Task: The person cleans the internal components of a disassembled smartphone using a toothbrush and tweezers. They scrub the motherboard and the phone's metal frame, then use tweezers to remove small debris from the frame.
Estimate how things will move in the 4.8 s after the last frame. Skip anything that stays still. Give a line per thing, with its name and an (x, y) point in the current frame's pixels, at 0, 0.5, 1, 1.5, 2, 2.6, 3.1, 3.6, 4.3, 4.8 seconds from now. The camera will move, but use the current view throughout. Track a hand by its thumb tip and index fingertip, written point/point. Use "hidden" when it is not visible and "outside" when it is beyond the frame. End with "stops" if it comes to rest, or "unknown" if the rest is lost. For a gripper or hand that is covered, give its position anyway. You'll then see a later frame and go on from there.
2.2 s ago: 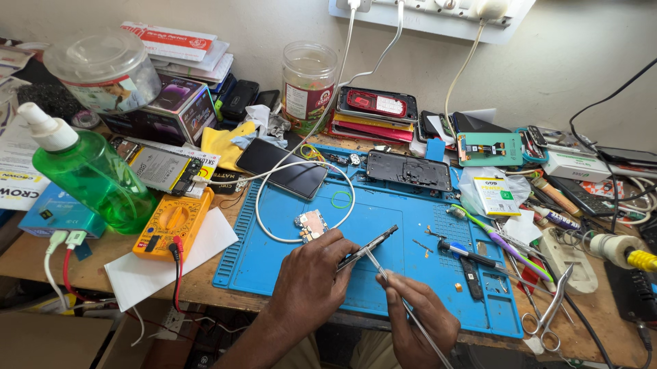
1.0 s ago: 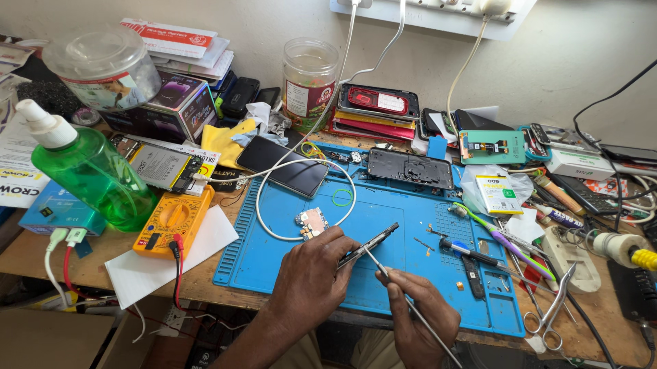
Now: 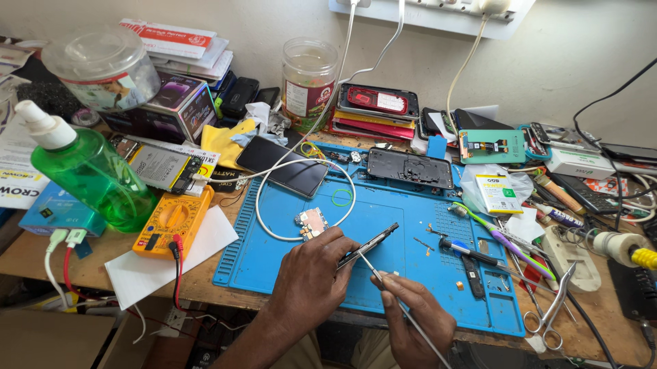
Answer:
long metal tweezers: (403, 309) (413, 306) (422, 300) (420, 307) (419, 305) (423, 306) (420, 308) (424, 307) stops
right hand: (386, 290)/(386, 277) (398, 282)/(398, 272) (401, 282)/(401, 270) (404, 282)/(404, 271) (405, 284)/(403, 273) (407, 282)/(405, 271) (405, 284)/(404, 274) (407, 285)/(405, 274) (405, 282)/(405, 272) (400, 286)/(402, 274)

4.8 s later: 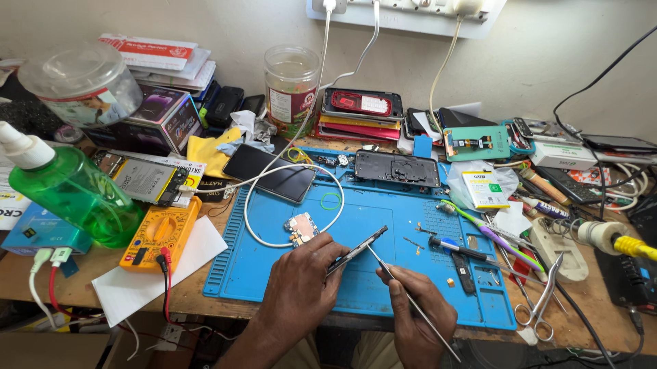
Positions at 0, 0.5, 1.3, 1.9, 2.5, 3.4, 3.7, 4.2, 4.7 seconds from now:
long metal tweezers: (413, 302) (412, 302) (408, 305) (411, 305) (413, 308) (444, 318) (425, 316) (418, 325) (419, 323)
left hand: (340, 268)/(345, 256) (341, 268)/(346, 255) (340, 269)/(345, 256) (340, 271)/(345, 257) (341, 273)/(347, 258) (340, 277)/(350, 255) (338, 278)/(358, 251) (340, 282)/(357, 256) (338, 282)/(355, 257)
right hand: (389, 286)/(390, 274) (389, 283)/(390, 272) (387, 285)/(387, 273) (390, 283)/(390, 271) (393, 286)/(393, 276) (424, 285)/(417, 268) (397, 295)/(401, 279) (385, 302)/(390, 287) (386, 300)/(388, 287)

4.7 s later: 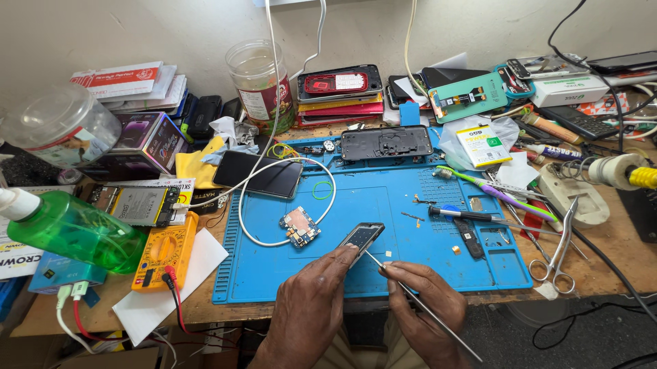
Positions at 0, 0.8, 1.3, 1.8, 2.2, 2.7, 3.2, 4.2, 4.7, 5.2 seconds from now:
metal phone frame: (358, 243) (360, 243) (352, 254) (348, 254) (348, 253) (351, 252) (353, 248) (338, 254) (343, 251) (350, 256)
long metal tweezers: (421, 304) (417, 309) (477, 255) (444, 250) stops
small white wipe cloth: (516, 171) (516, 171) (516, 171) (516, 171) (516, 171) (524, 170) (554, 155) (359, 253) (358, 259) (482, 178)
left hand: (338, 273)/(351, 245) (339, 274)/(353, 243) (340, 270)/(350, 242) (335, 265)/(344, 241) (331, 267)/(343, 240) (331, 267)/(348, 242) (332, 262)/(345, 240) (332, 260)/(342, 248) (334, 258)/(339, 252) (330, 275)/(341, 258)
right hand: (391, 283)/(390, 270) (388, 284)/(388, 270) (444, 256)/(444, 236) (504, 184)/(499, 176) (516, 156)/(515, 149) (526, 147)/(530, 148) (567, 125)/(549, 118) (351, 249)/(344, 240) (352, 249)/(343, 232) (496, 169)/(485, 149)

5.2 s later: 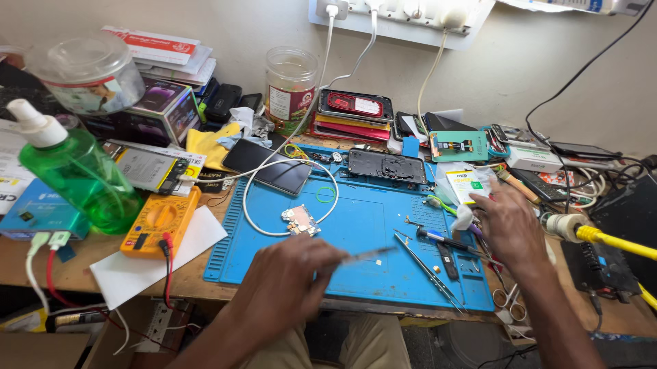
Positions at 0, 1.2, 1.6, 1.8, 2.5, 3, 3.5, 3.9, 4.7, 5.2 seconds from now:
metal phone frame: (359, 256) (338, 252) (343, 253) (345, 257) (356, 259) (356, 259) (361, 261) stops
long metal tweezers: (428, 271) (428, 271) (428, 271) (428, 271) (428, 271) (461, 256) (424, 255) (411, 252) (393, 252) (400, 258)
small white wipe cloth: (464, 216) (450, 215) stops
small thin black strip: hidden (407, 233) (405, 237) (406, 243) (404, 249) stops
left hand: (332, 272)/(344, 259) (335, 239)/(336, 224) (338, 239)/(341, 229) (343, 237)/(348, 234) (338, 271)/(342, 235) (340, 277)/(344, 234) (353, 291)/(355, 248) stops
right hand: (475, 211)/(470, 192) (417, 246)/(417, 237) (413, 244)/(422, 241) (414, 252)/(421, 244) (441, 268)/(449, 255) (469, 272)/(468, 241) (412, 271)/(412, 260) (401, 276)/(403, 262) (392, 278)/(393, 266) (396, 288)/(401, 278)

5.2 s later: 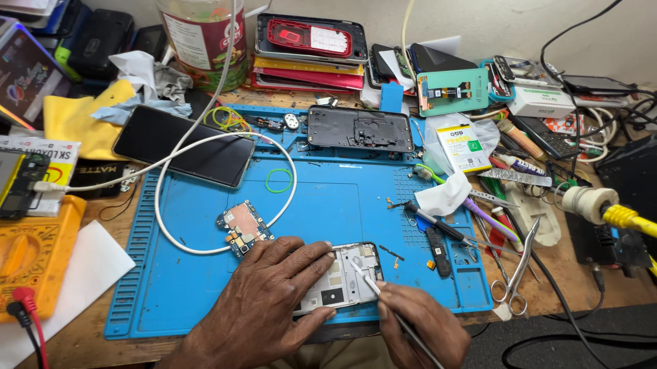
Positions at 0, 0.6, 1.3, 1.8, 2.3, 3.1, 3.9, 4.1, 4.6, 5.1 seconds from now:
metal phone frame: (338, 277) (340, 277) (337, 277) (313, 285) (341, 268) (341, 270) (342, 270) (342, 263) stops
long metal tweezers: (392, 311) (437, 304) (426, 268) (441, 309) stops
green and purple toothbrush: (471, 205) (471, 205) (471, 205) (458, 214) (517, 162) (408, 276) (412, 286) (444, 262) (420, 284) (414, 297)
left hand: (330, 315)/(326, 258) (329, 319)/(328, 263) (325, 318)/(325, 264) (316, 320)/(313, 261) (344, 302)/(351, 250) (339, 302)/(351, 257) (341, 300)/(352, 254) stops
right hand: (380, 300)/(386, 291) (425, 303)/(425, 288) (404, 279)/(416, 257) (478, 232)/(479, 215) (547, 205)/(531, 162) (447, 323)/(409, 270) (442, 321)/(409, 269) (478, 325)/(448, 260) (469, 339)/(425, 275) (468, 348)/(428, 289)

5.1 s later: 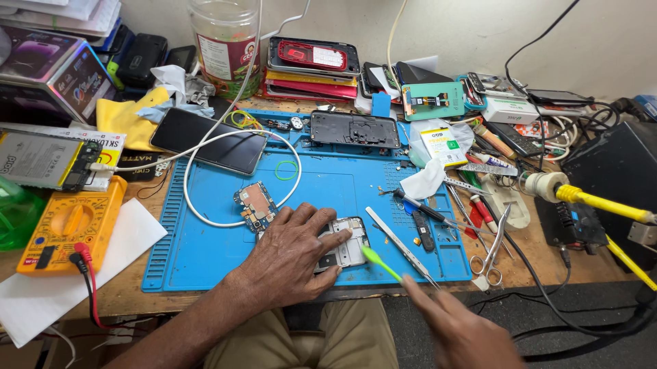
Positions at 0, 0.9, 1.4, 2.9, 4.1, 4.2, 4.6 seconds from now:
metal phone frame: (334, 245) (337, 252) (326, 249) (324, 259) stops
green and purple toothbrush: (400, 279) (404, 264) (389, 241) (448, 200) (484, 185) (460, 196) (418, 210)
phone motherboard with copper shield: (256, 206) (256, 206) (256, 206) (220, 173) (284, 191) stops
left hand: (334, 269)/(343, 232) (324, 284)/(348, 247) (320, 277)/(336, 245) (226, 180)/(229, 171) (266, 197)/(272, 182) (272, 197)/(283, 181) (273, 200)/(286, 186)
right hand: (449, 323)/(413, 272) (430, 290)/(403, 257) (429, 279)/(404, 244) (439, 228)/(448, 207) (486, 208)/(486, 190) (467, 219)/(465, 196) (426, 230)/(422, 204)

